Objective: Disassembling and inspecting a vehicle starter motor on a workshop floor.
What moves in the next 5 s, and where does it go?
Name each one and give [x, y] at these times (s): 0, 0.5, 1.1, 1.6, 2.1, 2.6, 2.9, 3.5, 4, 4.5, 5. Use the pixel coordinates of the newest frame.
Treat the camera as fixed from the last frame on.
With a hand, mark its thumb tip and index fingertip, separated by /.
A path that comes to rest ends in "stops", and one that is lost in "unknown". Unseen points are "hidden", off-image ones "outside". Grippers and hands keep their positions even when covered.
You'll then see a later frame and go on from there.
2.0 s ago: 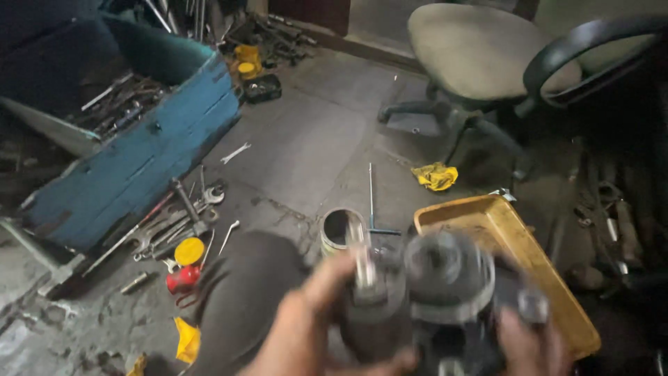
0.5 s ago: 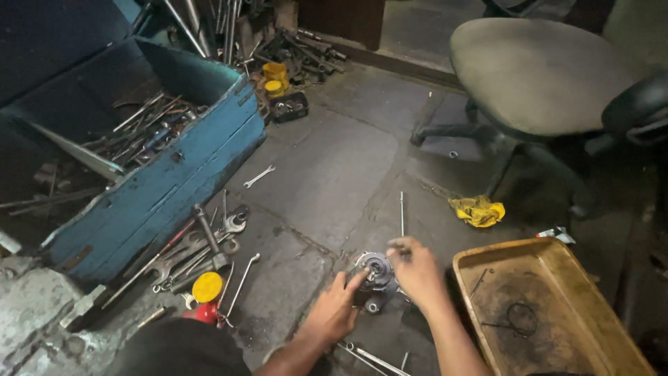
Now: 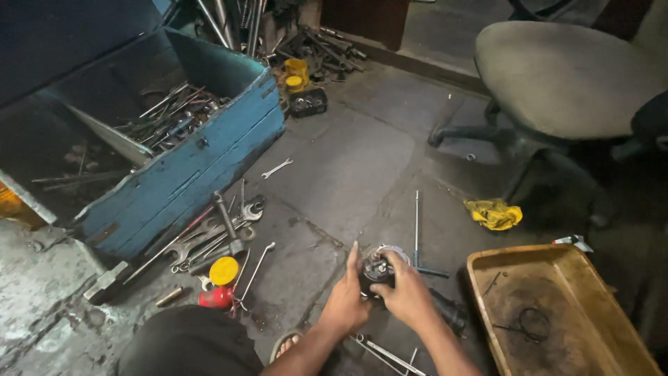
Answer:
cylindrical starter solenoid: [377, 272] [389, 269] [419, 257] [453, 294] [428, 339] [441, 329] [441, 301] [465, 292] [459, 290] [453, 300] [316, 215]
silver starter gear housing: [390, 263] [374, 283] [385, 276] [380, 260] stops
left hand: [370, 303]/[351, 245] [372, 302]/[366, 272] [364, 295]/[350, 269] [398, 328]/[410, 255] outside/[442, 323] [440, 318]/[455, 297] [415, 251]/[443, 264] unknown
right hand: [373, 289]/[383, 253] [389, 282]/[402, 251] [425, 263]/[426, 254] [493, 293]/[465, 299] [444, 353]/[432, 327] [528, 274]/[501, 269] [503, 311]/[451, 264] [543, 286]/[466, 285] [499, 286]/[461, 296] [439, 296]/[459, 289] [607, 329]/[561, 278]

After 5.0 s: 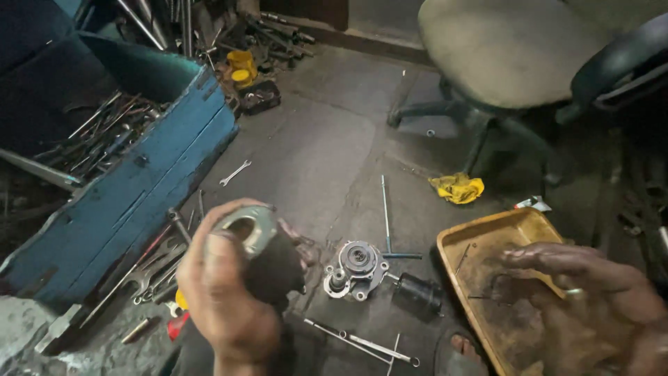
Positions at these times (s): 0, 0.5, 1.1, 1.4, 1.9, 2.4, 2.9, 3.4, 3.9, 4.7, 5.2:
cylindrical starter solenoid: [261, 251] [276, 255] [375, 326] [381, 317] [387, 308] [406, 318] [400, 316] [393, 312] hidden hidden hidden
left hand: [211, 235]/[260, 204] [249, 241]/[293, 215] [382, 315]/[379, 281] [386, 302]/[383, 288] [299, 297]/[394, 287] [416, 311]/[409, 309] [413, 300]/[395, 257] [418, 290]/[369, 256] [409, 308]/[402, 300] [403, 297]/[386, 293] [375, 289]/[344, 267]
right hand: [581, 321]/[531, 266] [609, 281]/[495, 260] [474, 307]/[438, 278] [478, 301]/[443, 276] [430, 306]/[441, 282] [453, 300]/[442, 275] [420, 306]/[436, 263] [456, 305]/[466, 284] [474, 345]/[446, 325] [439, 321]/[441, 321] [480, 328]/[459, 317]

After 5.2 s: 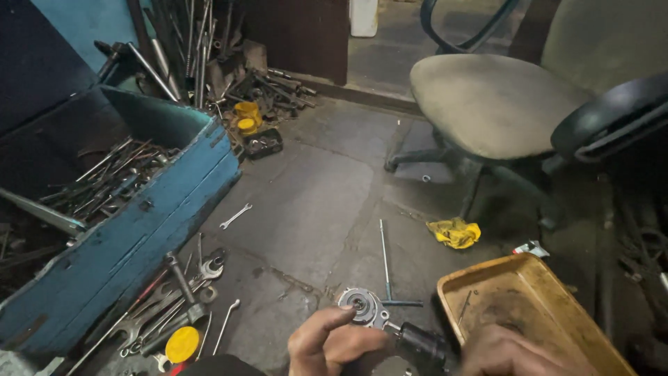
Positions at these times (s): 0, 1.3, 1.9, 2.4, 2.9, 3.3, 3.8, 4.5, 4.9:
cylindrical starter solenoid: hidden [405, 356] [398, 367] [395, 332] [412, 323] [416, 328] [404, 311] [408, 325] [410, 332]
left hand: [374, 344]/[342, 322] [392, 329]/[357, 306] [421, 361]/[407, 331] [437, 343]/[409, 307] [417, 317]/[416, 293] [402, 314]/[404, 301] [408, 306]/[408, 297] [395, 315]/[409, 277] [395, 311]/[394, 263]

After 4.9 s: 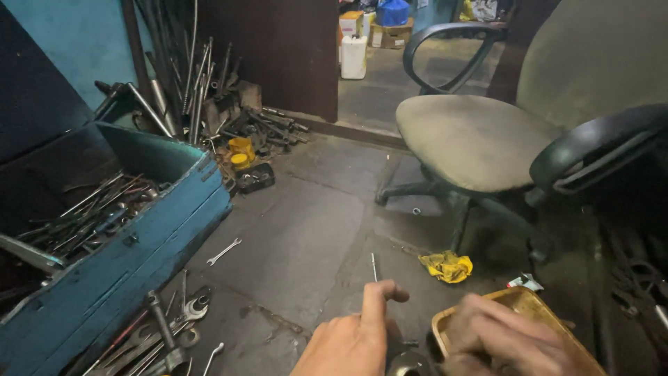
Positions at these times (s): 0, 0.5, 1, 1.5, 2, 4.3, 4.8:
left hand: [393, 342]/[390, 289] [399, 355]/[405, 308] [383, 351]/[394, 299] [392, 348]/[400, 295] [412, 357]/[426, 317] [391, 362]/[388, 351] outside
right hand: [462, 370]/[474, 357] outside/[427, 375] [442, 367]/[443, 354] [416, 370]/[399, 343] [438, 353]/[422, 338] [462, 373]/[446, 354] outside/[447, 369]

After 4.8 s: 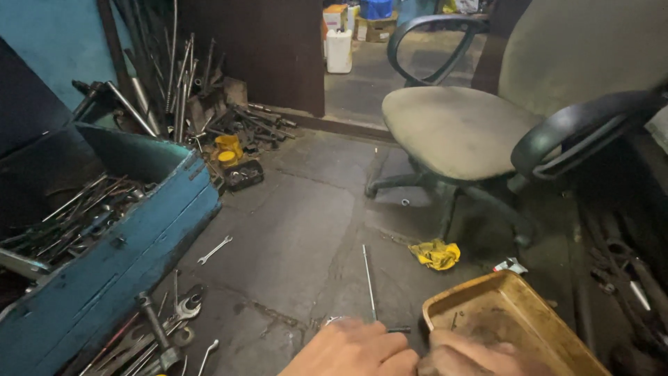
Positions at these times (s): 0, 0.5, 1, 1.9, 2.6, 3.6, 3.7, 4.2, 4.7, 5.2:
left hand: [398, 375]/[389, 366] outside/[402, 372] outside outside/[394, 375] [393, 368]/[382, 359] [390, 368]/[375, 366] [390, 369]/[374, 367] [391, 367]/[374, 365] [389, 374]/[382, 369] [394, 373]/[381, 369]
right hand: [449, 365]/[443, 355] outside [453, 371]/[440, 361] outside [438, 371]/[441, 363] [444, 370]/[434, 359] [441, 370]/[443, 361] [443, 375]/[429, 359] [441, 362]/[436, 344] outside/[428, 367]

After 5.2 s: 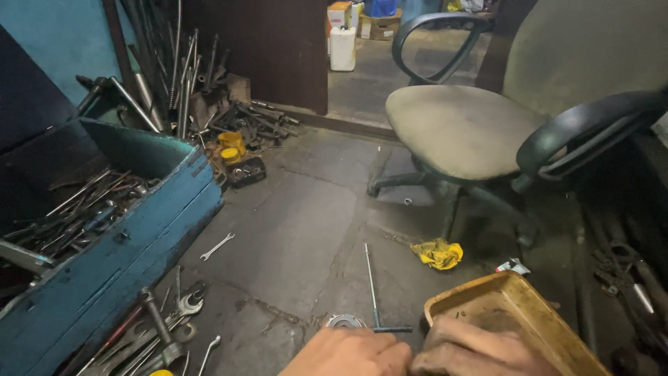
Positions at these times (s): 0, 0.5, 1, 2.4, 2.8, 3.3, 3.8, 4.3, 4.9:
cylindrical starter solenoid: hidden hidden hidden [392, 334] [396, 333] [404, 343] [396, 336] stops
left hand: [399, 370]/[386, 365] [394, 371]/[386, 365] [394, 363]/[385, 357] [392, 359]/[392, 308] [392, 351]/[385, 300] [406, 366]/[412, 334] [397, 362]/[406, 330] [405, 352]/[410, 321] [397, 359]/[399, 323]
right hand: [442, 375]/[433, 366] [434, 374]/[442, 365] [424, 368]/[424, 356] [443, 375]/[419, 357] [436, 358]/[433, 340] [441, 340]/[443, 344] [454, 345]/[481, 355] [434, 342]/[442, 323] [437, 338]/[441, 325]

